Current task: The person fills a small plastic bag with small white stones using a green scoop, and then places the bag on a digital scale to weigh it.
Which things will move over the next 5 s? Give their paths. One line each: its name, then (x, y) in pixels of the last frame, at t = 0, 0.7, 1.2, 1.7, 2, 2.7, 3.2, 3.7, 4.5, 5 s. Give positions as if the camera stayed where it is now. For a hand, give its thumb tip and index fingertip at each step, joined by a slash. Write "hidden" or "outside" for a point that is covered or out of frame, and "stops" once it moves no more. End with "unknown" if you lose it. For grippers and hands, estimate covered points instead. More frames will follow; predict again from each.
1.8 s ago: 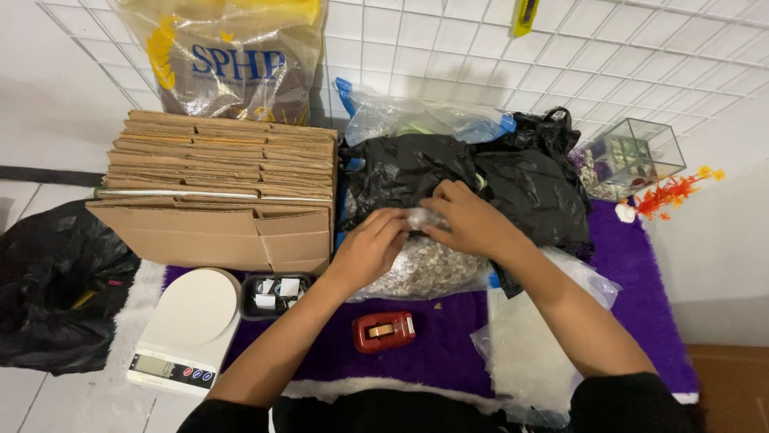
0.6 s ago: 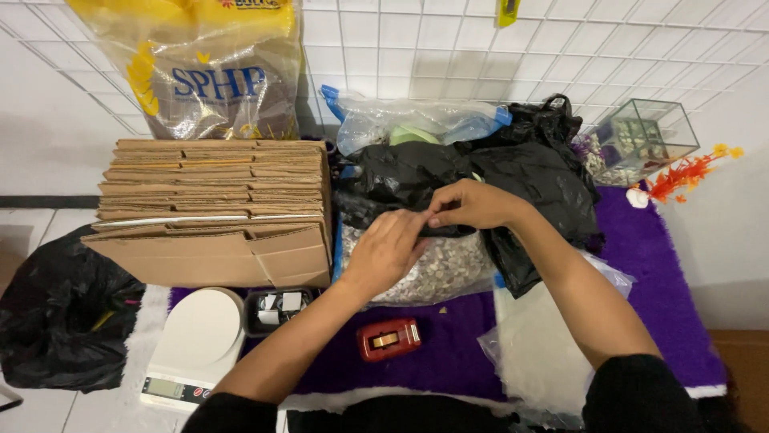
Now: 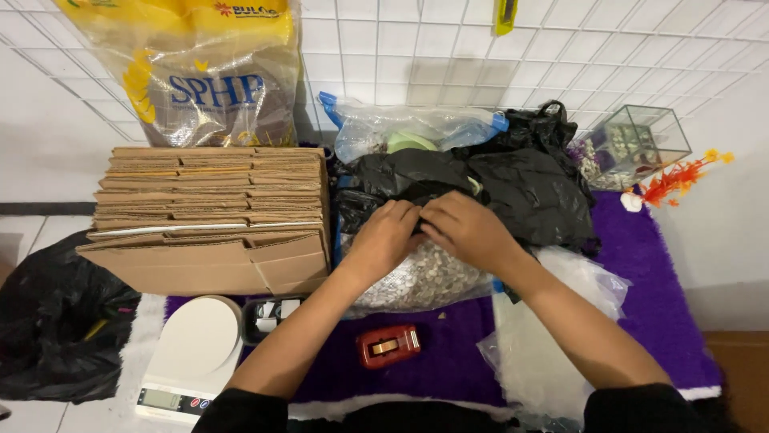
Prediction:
black plastic bag: (408, 190) (406, 204) (404, 207) (403, 207) (408, 213) (413, 221) (407, 222) (418, 226) (403, 227) (404, 223)
left hand: (421, 242)/(421, 214) (425, 244)/(424, 212) (411, 256)/(411, 225) (408, 245)/(411, 226) (412, 242)/(405, 225) (413, 240)/(409, 226) (413, 253)/(413, 220) (423, 233)/(413, 220) (390, 234)/(374, 221) (419, 249)/(389, 207)
right hand: (425, 226)/(420, 215) (430, 247)/(420, 225) (429, 237)/(417, 224) (424, 233)/(420, 222) (424, 240)/(413, 224) (422, 248)/(419, 219) (427, 235)/(420, 223) (422, 234)/(421, 222) (418, 244)/(414, 220) (423, 244)/(421, 227)

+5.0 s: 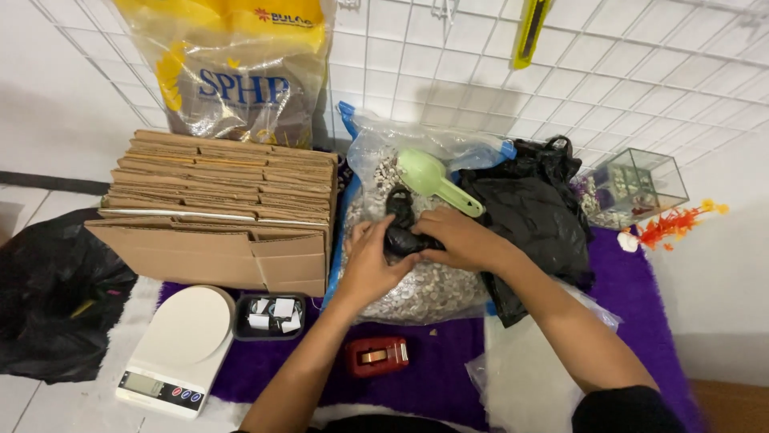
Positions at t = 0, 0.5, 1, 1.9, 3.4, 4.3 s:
black plastic bag: (406, 235) (407, 238) (413, 243) (408, 242) (416, 243) (436, 235)
left hand: (418, 262)/(393, 218) (412, 270)/(412, 236) (418, 271)/(415, 247) (426, 266)/(410, 212) (416, 256)/(410, 233) (431, 250)/(421, 230)
right hand: (422, 257)/(422, 241) (421, 255)/(416, 242) (418, 251)/(417, 243) (422, 257)/(405, 228) (434, 256)/(420, 235) (436, 241)/(456, 225)

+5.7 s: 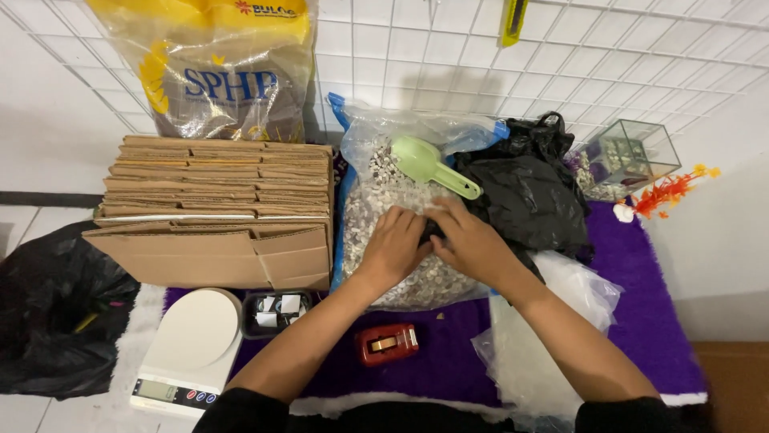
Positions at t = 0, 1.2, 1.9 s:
left hand: (430, 248)/(423, 225) (411, 244)/(407, 211) (413, 253)/(412, 218)

